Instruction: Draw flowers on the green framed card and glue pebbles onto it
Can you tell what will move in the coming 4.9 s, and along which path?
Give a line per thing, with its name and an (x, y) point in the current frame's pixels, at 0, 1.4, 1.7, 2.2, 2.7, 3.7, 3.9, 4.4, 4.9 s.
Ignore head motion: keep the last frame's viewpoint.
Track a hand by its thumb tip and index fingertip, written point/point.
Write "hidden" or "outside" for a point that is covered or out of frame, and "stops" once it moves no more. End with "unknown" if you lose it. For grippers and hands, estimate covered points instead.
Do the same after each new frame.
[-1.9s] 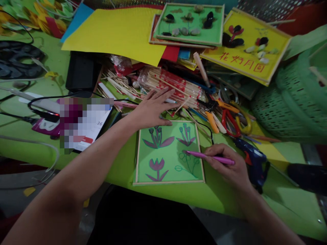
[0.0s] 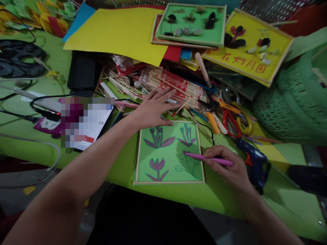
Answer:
right hand: (204, 159)/(205, 158) (203, 159)/(203, 157) (205, 157)/(206, 156) (209, 158)/(211, 158) (206, 159)/(208, 159) stops

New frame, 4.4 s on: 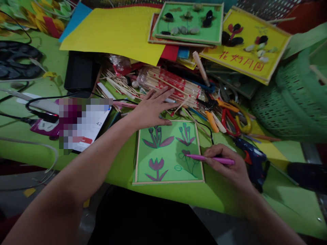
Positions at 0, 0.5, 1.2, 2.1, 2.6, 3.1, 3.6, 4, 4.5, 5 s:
right hand: (205, 158)/(207, 158) (205, 158)/(207, 158) (205, 158)/(207, 158) (204, 159)/(206, 158) (203, 160)/(204, 158) (201, 160)/(201, 159) (200, 162)/(200, 160) (200, 163)/(200, 162) (200, 163)/(201, 162) (200, 161)/(201, 159)

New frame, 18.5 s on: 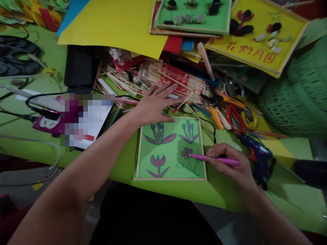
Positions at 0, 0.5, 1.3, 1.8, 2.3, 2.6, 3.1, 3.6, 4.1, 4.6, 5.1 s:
right hand: (208, 159)/(210, 158) (207, 162)/(210, 161) (207, 160)/(210, 160) (208, 159)/(211, 160) (208, 159)/(211, 159) (212, 155)/(215, 156) (209, 157)/(213, 157) (209, 158)/(213, 160) (210, 159)/(214, 161) (212, 157)/(217, 160) (213, 156)/(217, 157)

